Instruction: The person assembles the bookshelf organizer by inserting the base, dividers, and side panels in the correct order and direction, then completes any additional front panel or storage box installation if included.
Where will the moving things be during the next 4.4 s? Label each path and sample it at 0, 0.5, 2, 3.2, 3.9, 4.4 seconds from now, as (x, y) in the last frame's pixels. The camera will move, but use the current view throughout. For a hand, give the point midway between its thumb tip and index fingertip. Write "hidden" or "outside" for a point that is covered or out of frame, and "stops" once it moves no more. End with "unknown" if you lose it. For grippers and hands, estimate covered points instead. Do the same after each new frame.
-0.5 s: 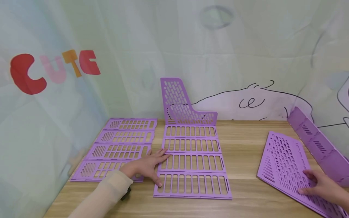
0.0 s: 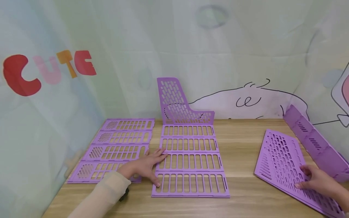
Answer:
purple L-shaped perforated divider: (289, 168) hidden (235, 115) (233, 119) (227, 119) (214, 120)

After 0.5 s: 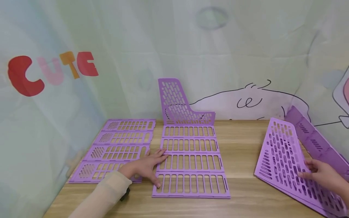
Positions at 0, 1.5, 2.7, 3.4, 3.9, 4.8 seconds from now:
purple L-shaped perforated divider: hidden (235, 116) (234, 119) (228, 120) (215, 121) (212, 119)
left hand: (159, 168) (157, 161) unknown

